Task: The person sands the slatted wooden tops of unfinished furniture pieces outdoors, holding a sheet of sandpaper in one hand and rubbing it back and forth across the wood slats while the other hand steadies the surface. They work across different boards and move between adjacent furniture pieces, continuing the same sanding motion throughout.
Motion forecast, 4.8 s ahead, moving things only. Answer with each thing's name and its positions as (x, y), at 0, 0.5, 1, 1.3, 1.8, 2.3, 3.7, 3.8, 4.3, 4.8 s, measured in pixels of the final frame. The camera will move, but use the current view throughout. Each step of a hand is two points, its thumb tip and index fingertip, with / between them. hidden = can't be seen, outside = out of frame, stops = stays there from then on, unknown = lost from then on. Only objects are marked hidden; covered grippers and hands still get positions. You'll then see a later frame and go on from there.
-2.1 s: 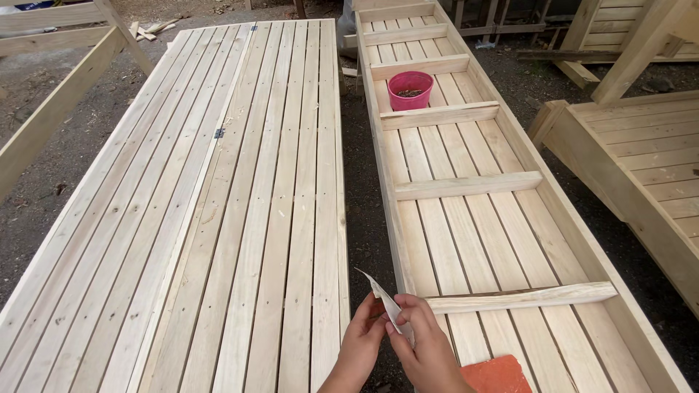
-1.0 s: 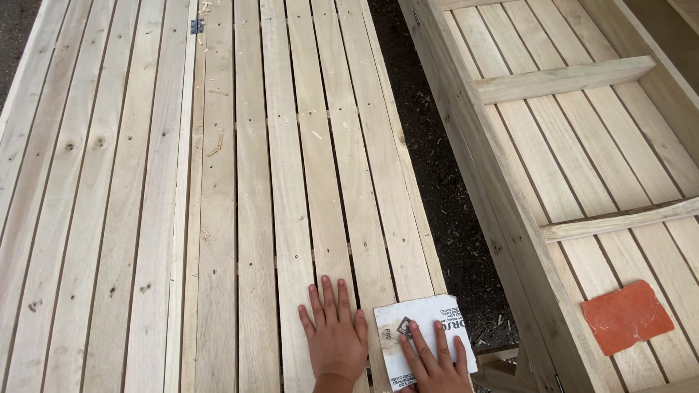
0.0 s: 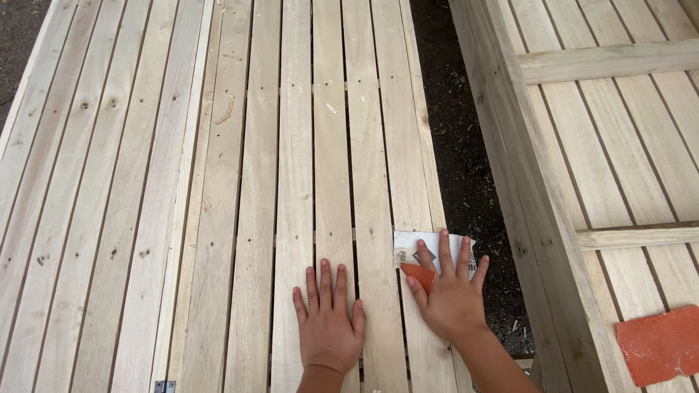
orange sandpaper sheet with white printed backing: (433, 262) (432, 293) (439, 346) (427, 218) (426, 258) (434, 315) (437, 292) (429, 237) (442, 318) (449, 337)
right hand: (416, 284)/(427, 251) (410, 314)/(423, 274) (422, 364)/(436, 326) (407, 234)/(425, 205) (404, 277)/(419, 242) (412, 332)/(428, 290) (408, 307)/(426, 267) (404, 248)/(424, 215) (420, 334)/(440, 293) (428, 349)/(455, 311)

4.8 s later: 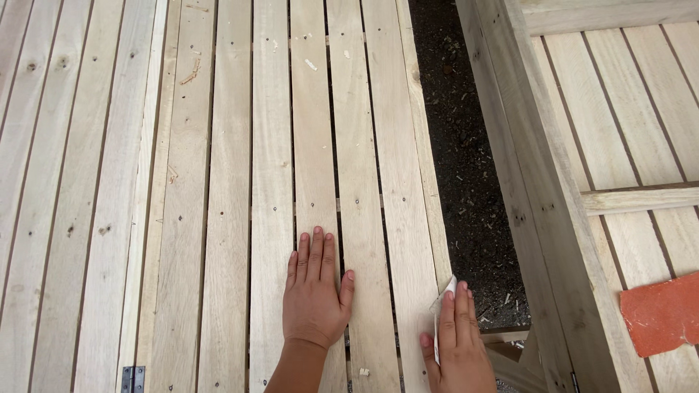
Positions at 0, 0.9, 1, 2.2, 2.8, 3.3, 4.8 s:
orange sandpaper sheet with white printed backing: (444, 311) (441, 299) (436, 265) (442, 250) (448, 275) (440, 275) (433, 250)
left hand: (349, 269)/(325, 235) (367, 295)/(338, 257) (383, 315)/(359, 274) (354, 330)/(336, 292) (353, 327)/(335, 289) stops
right hand: (423, 324)/(451, 284) (394, 302)/(401, 261) (394, 272)/(407, 233) (419, 261)/(446, 230) (420, 286)/(446, 251) (419, 275)/(454, 246) (417, 260)/(450, 233)

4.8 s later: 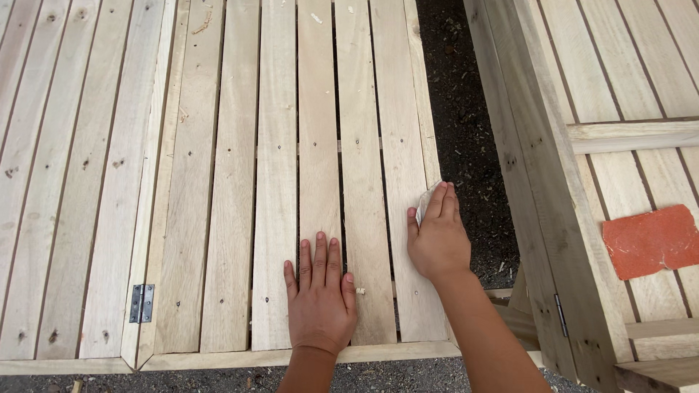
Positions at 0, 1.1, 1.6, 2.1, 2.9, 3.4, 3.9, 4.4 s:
orange sandpaper sheet with white printed backing: (430, 207) (443, 237) (441, 249) (452, 291) (452, 345) (449, 325) (440, 277) (436, 227)
left hand: (347, 275)/(331, 240) (344, 275)/(333, 241) (348, 272)/(334, 236) (347, 257)/(333, 225) (348, 275)/(334, 240) (348, 277)/(334, 241) stops
right hand: (415, 217)/(447, 191) (390, 227)/(413, 195) (383, 234)/(406, 199) (390, 269)/(414, 232) (395, 336)/(410, 292) (393, 316)/(413, 276) (393, 271)/(414, 236) (391, 218)/(414, 187)

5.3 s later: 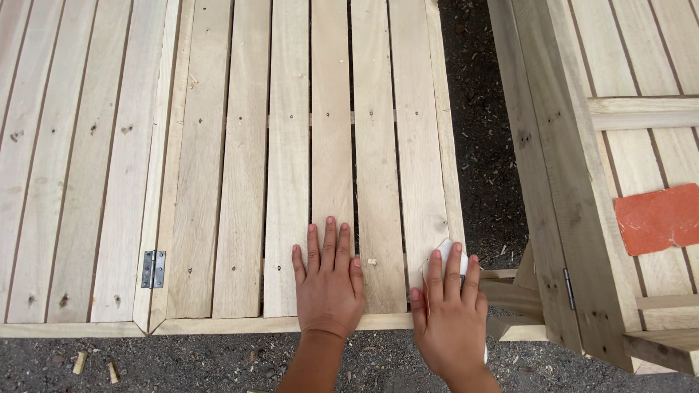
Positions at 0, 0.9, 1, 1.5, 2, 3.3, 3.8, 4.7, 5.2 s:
orange sandpaper sheet with white printed backing: (451, 284) (462, 312) (454, 264) (457, 314) (452, 250) (444, 236) (438, 166) (441, 111) (456, 281)
left hand: (355, 259)/(343, 224) (356, 260)/(343, 223) (355, 260)/(343, 224) (356, 258)/(344, 222) (355, 259)/(343, 224) (352, 254)/(338, 217) (351, 176)/(337, 144) (355, 174)/(338, 141) (356, 169)/(338, 138)
right hand: (417, 290)/(438, 253) (408, 306)/(426, 265) (403, 254)/(423, 216) (402, 312)/(419, 273) (429, 251)/(460, 221) (399, 240)/(410, 204) (412, 175)/(438, 146) (413, 120)/(443, 94) (409, 299)/(419, 259)

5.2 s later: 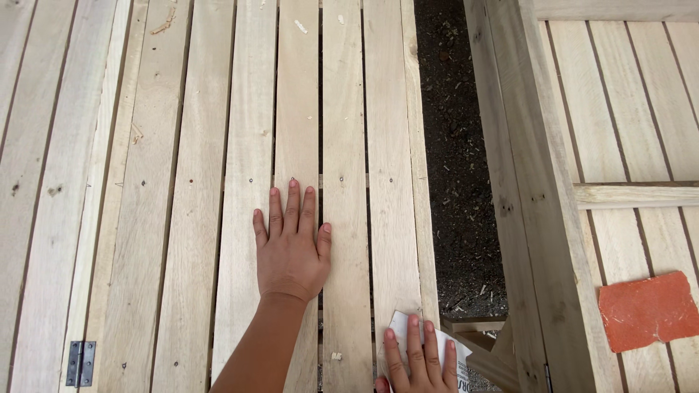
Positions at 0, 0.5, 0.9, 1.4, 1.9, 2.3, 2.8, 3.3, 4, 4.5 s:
orange sandpaper sheet with white printed backing: (428, 355) (422, 169) (425, 363) (414, 194) (420, 254) (424, 348) (413, 219) (415, 259) (435, 313) (439, 377)
left hand: (327, 223)/(308, 188) (329, 221)/(311, 185) (329, 246)/(318, 207) (326, 258)/(319, 221) (332, 268)/(324, 229) (341, 275)/(336, 234) (327, 265)/(325, 227) (322, 264)/(320, 227) (336, 281)/(333, 240) (327, 306)/(337, 263)
right hand: (379, 371)/(390, 329) (368, 159)/(386, 124) (376, 376)/(381, 334) (371, 194)/(385, 162) (367, 251)/(384, 214) (376, 339)/(388, 299) (364, 213)/(375, 180) (370, 251)/(396, 218) (401, 291)/(434, 270) (405, 333)/(447, 327)

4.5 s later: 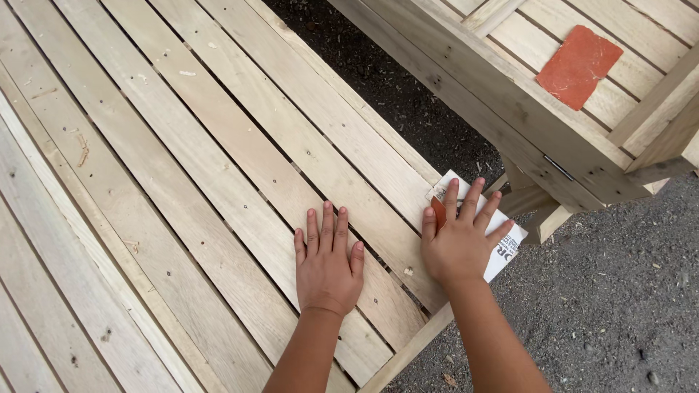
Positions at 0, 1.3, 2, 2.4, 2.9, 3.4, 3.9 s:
orange sandpaper sheet with white printed backing: (475, 222) (470, 286) (454, 343) (485, 332) (428, 287) (443, 302) (440, 321)
left hand: (359, 242)/(341, 208) (369, 258)/(346, 221) (362, 259)/(346, 221) (375, 267)/(373, 228) (427, 247)/(439, 244) (401, 248)/(403, 207) (399, 257)/(405, 215)
right hand: (428, 214)/(454, 187) (434, 283)/(467, 266) (465, 332)/(457, 299) (522, 319)/(496, 288) (431, 358)/(445, 283) (406, 326)/(447, 294) (390, 333)/(431, 294)

